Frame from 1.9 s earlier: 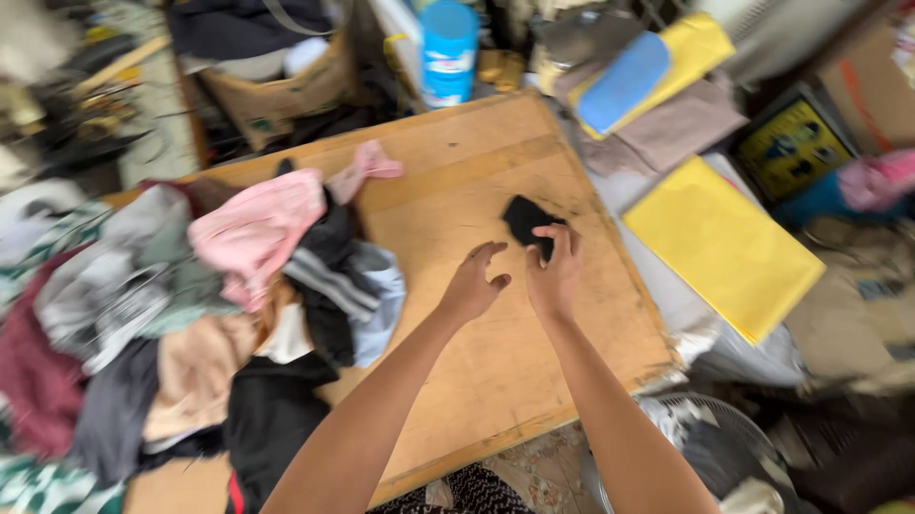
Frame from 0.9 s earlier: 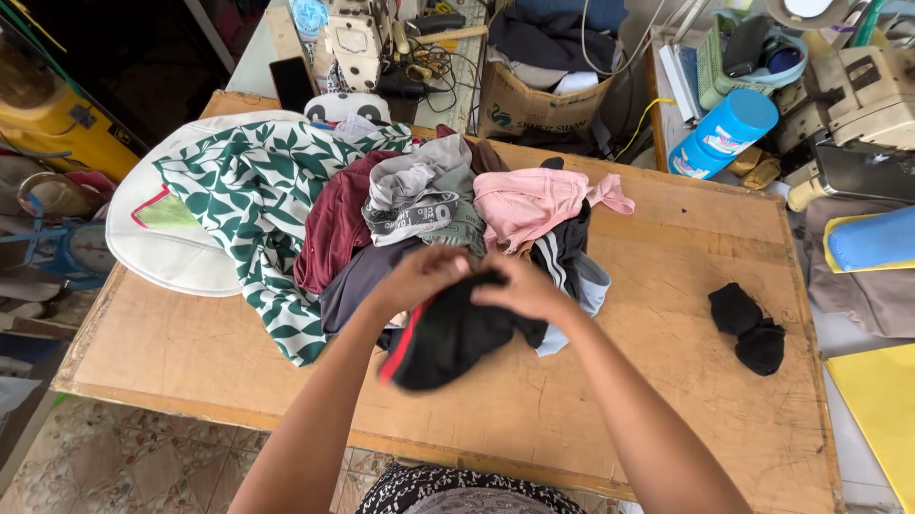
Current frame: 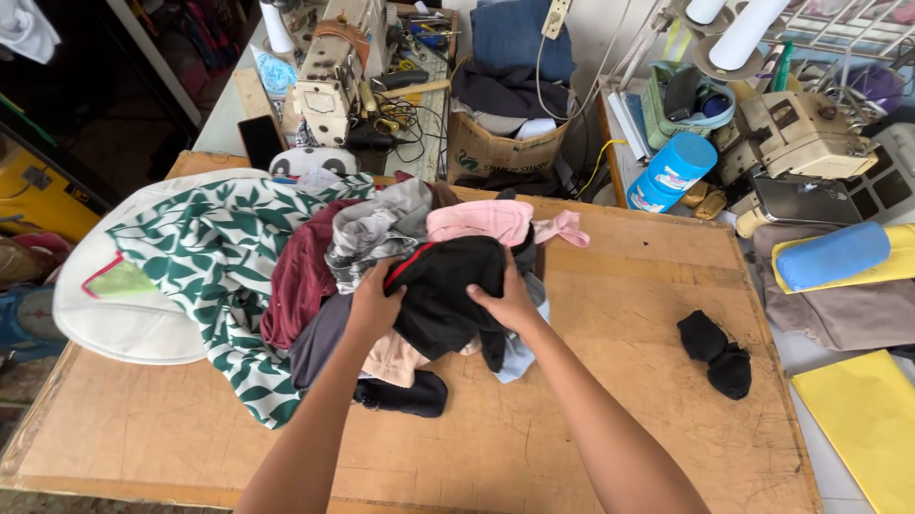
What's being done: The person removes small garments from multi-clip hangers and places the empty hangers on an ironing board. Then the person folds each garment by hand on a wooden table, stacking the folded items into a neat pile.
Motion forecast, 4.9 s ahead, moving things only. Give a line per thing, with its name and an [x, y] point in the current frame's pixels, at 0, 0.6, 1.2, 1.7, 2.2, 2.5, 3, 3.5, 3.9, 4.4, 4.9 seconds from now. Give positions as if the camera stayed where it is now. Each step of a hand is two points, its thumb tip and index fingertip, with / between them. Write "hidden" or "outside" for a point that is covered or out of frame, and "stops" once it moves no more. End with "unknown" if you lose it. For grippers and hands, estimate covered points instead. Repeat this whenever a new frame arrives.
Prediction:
black boxer briefs with red stripe: [446, 293] [490, 248] [540, 240] [552, 234] [565, 295] [593, 327] [566, 348] [638, 361] [639, 367] [588, 418] [588, 412]
left hand: [406, 289]/[400, 258] [475, 213]/[487, 187] [440, 225]/[420, 187] [453, 193]/[434, 178] [471, 239]/[477, 221] [503, 296]/[497, 254] [514, 355]/[505, 335] [531, 326]/[516, 324] [546, 350]/[549, 332] [522, 482]/[516, 462] [515, 449]/[510, 430]
right hand: [467, 288]/[506, 243] [503, 218]/[518, 194] [620, 201]/[638, 182] [650, 197]/[686, 188] [672, 289]/[667, 275] [702, 326]/[710, 300] [568, 356]/[562, 353] [710, 331]/[692, 316] [740, 367]/[729, 353] [654, 504]/[657, 486] [648, 454]/[670, 449]

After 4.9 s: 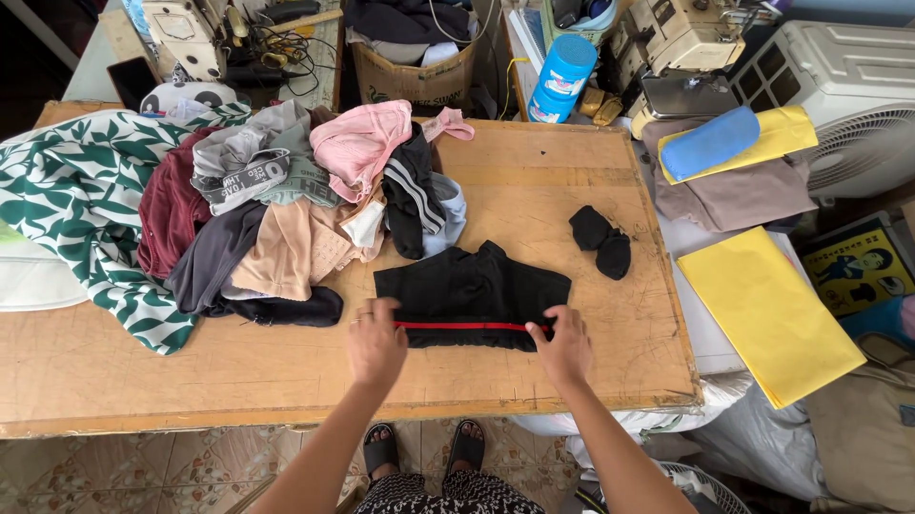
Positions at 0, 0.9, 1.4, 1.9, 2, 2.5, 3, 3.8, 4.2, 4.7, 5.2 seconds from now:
black boxer briefs with red stripe: [472, 297] [447, 297] [438, 294] [436, 297] [436, 296] [461, 296] [469, 281] [461, 238] [462, 237] [411, 243] [400, 246]
left hand: [402, 332]/[396, 316] [467, 313]/[472, 313] [441, 305]/[438, 300] [413, 342]/[373, 336] [411, 340]/[390, 341] [460, 355]/[462, 334] [464, 325]/[463, 295] [475, 266]/[467, 243] [450, 238]/[439, 234] [391, 212]/[379, 220] [366, 202]/[365, 226]
right hand: [527, 326]/[546, 321] [489, 313]/[506, 295] [456, 352]/[458, 328] [452, 340]/[450, 327] [447, 351]/[444, 338] [485, 338]/[485, 321] [494, 321]/[493, 314] [506, 256]/[458, 245] [487, 241]/[453, 231] [399, 256]/[420, 236] [390, 252]/[400, 225]

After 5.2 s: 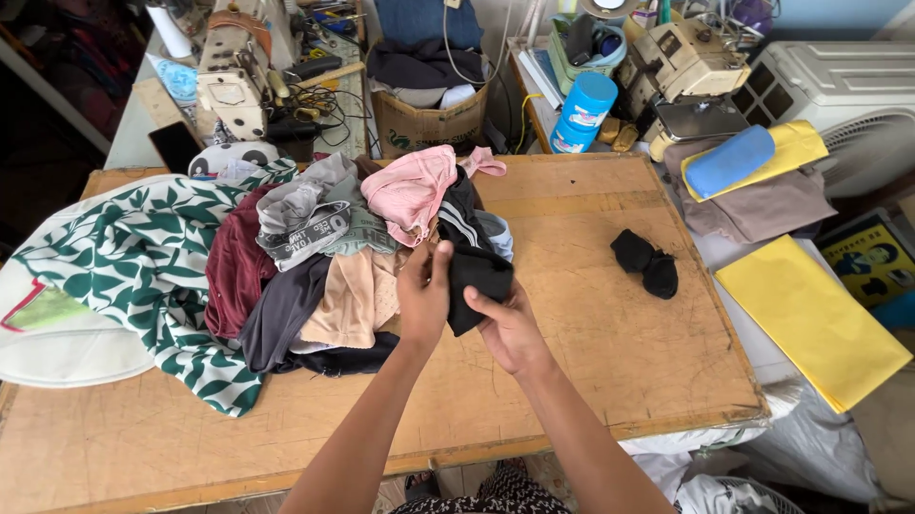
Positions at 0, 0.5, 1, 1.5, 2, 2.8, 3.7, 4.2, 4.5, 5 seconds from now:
black boxer briefs with red stripe: [478, 286] [519, 250] [559, 233] [569, 224] [568, 239] [560, 191] hidden hidden hidden [567, 205]
dark gray boxer briefs with striped waistband: [459, 214] [459, 214] [459, 214] [459, 214] [459, 214] [459, 214] [538, 183] [555, 208] [550, 226] [534, 321]
left hand: [442, 246]/[440, 269] [507, 211]/[497, 222] [542, 192]/[541, 208] [561, 183]/[559, 198] [559, 206]/[552, 226] [489, 221]/[496, 210] [458, 157]/[446, 144] [476, 157]/[467, 173] [481, 175]/[478, 180] [482, 372]/[481, 363]
right hand: [473, 293]/[475, 265] [518, 266]/[514, 237] [582, 223]/[560, 212] [596, 191]/[557, 204] [570, 197]/[571, 205] [534, 212]/[547, 196] [634, 115]/[636, 109] [657, 169]/[661, 189] [664, 186]/[658, 203] [598, 380]/[606, 369]

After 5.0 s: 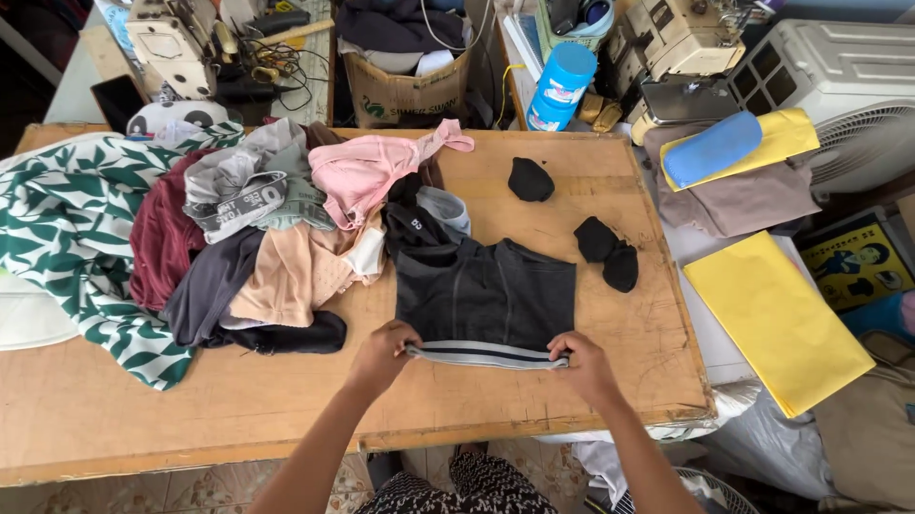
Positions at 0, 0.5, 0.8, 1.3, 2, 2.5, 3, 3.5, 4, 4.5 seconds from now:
dark gray boxer briefs with striped waistband: [483, 303] [481, 301] [478, 299] [453, 291] [451, 293] [475, 289] [488, 288] [491, 289] [498, 262] [498, 224]
left hand: [422, 355]/[422, 345] [422, 321]/[407, 309] [485, 351]/[501, 338] [473, 284]/[480, 307] [426, 324]/[378, 318] [485, 328]/[468, 308] [477, 356]/[496, 334] [479, 354]/[490, 327] [496, 285]/[480, 256] [518, 255]/[494, 220]
right hand: [547, 368]/[556, 357] [544, 332]/[566, 326] [538, 332]/[573, 330] [485, 314]/[506, 289] [463, 344]/[456, 327] [489, 335]/[480, 330] [492, 319]/[508, 318] [512, 311]/[521, 305] [521, 290]/[517, 283] [543, 248]/[504, 238]

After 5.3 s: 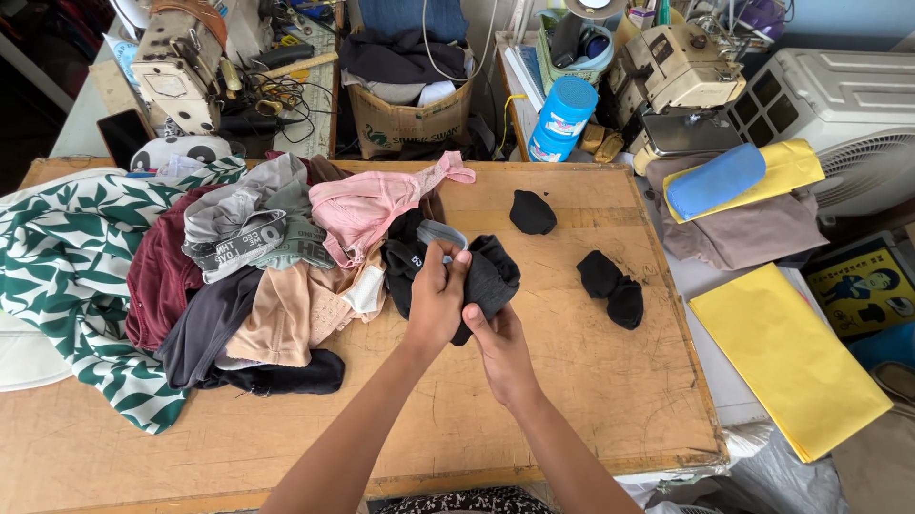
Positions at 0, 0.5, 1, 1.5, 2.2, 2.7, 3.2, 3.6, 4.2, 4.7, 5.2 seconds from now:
dark gray boxer briefs with striped waistband: [486, 283] [488, 280] [497, 248] [504, 255] [510, 232] [525, 232] [556, 261] stops
light blue underwear: [442, 237] [442, 237] [442, 237] [442, 237] [442, 237] [442, 237] [464, 252] [453, 289] hidden outside outside
black socks with white logo: [405, 258] [405, 258] [405, 258] [405, 258] [405, 258] [405, 258] [416, 255] [417, 258] [457, 331] stops
left hand: [464, 254]/[458, 261] [463, 238]/[459, 250] [470, 209]/[465, 222] [474, 213]/[480, 231] [483, 225]/[484, 242] [500, 272]/[495, 253] [441, 293]/[448, 274] [438, 297]/[407, 250] [558, 268]/[554, 254] [440, 275]/[435, 250] [423, 268]/[416, 261]
right hand: [474, 308]/[470, 292] [495, 289]/[484, 279] [479, 280]/[480, 253] [521, 242]/[491, 239] [492, 253]/[515, 229] [522, 260]/[534, 239] [474, 285]/[463, 274] [484, 191]/[493, 176] [581, 209]/[586, 177] [643, 291]/[640, 286] [632, 294]/[662, 287]

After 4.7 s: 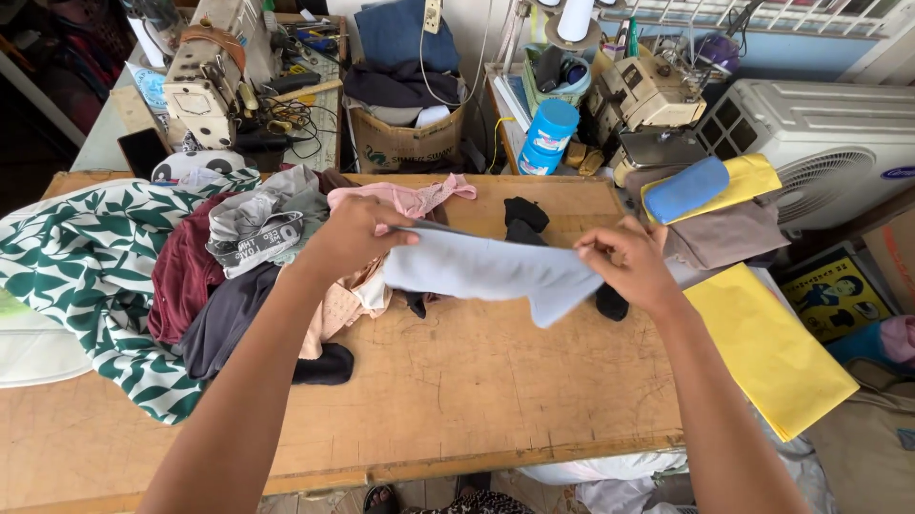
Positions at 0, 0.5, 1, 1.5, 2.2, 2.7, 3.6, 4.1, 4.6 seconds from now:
light blue underwear: [493, 271] [496, 287] [491, 303] [482, 362] [480, 362] [481, 365] [444, 365] [461, 353] [472, 355]
left hand: [417, 242]/[413, 224] [404, 241]/[398, 235] [410, 257]/[422, 232] [396, 393]/[411, 392] [436, 388]/[460, 369] [490, 386]/[491, 377] [418, 395]/[376, 386] [460, 389]/[454, 368] [470, 399]/[472, 374]
right hand: [586, 258]/[584, 254] [578, 261]/[602, 255] [578, 259]/[583, 248] [541, 412]/[543, 404] [528, 385]/[575, 370] [527, 370]/[547, 352] [468, 405]/[452, 387] [469, 398]/[460, 389] [483, 381]/[492, 370]

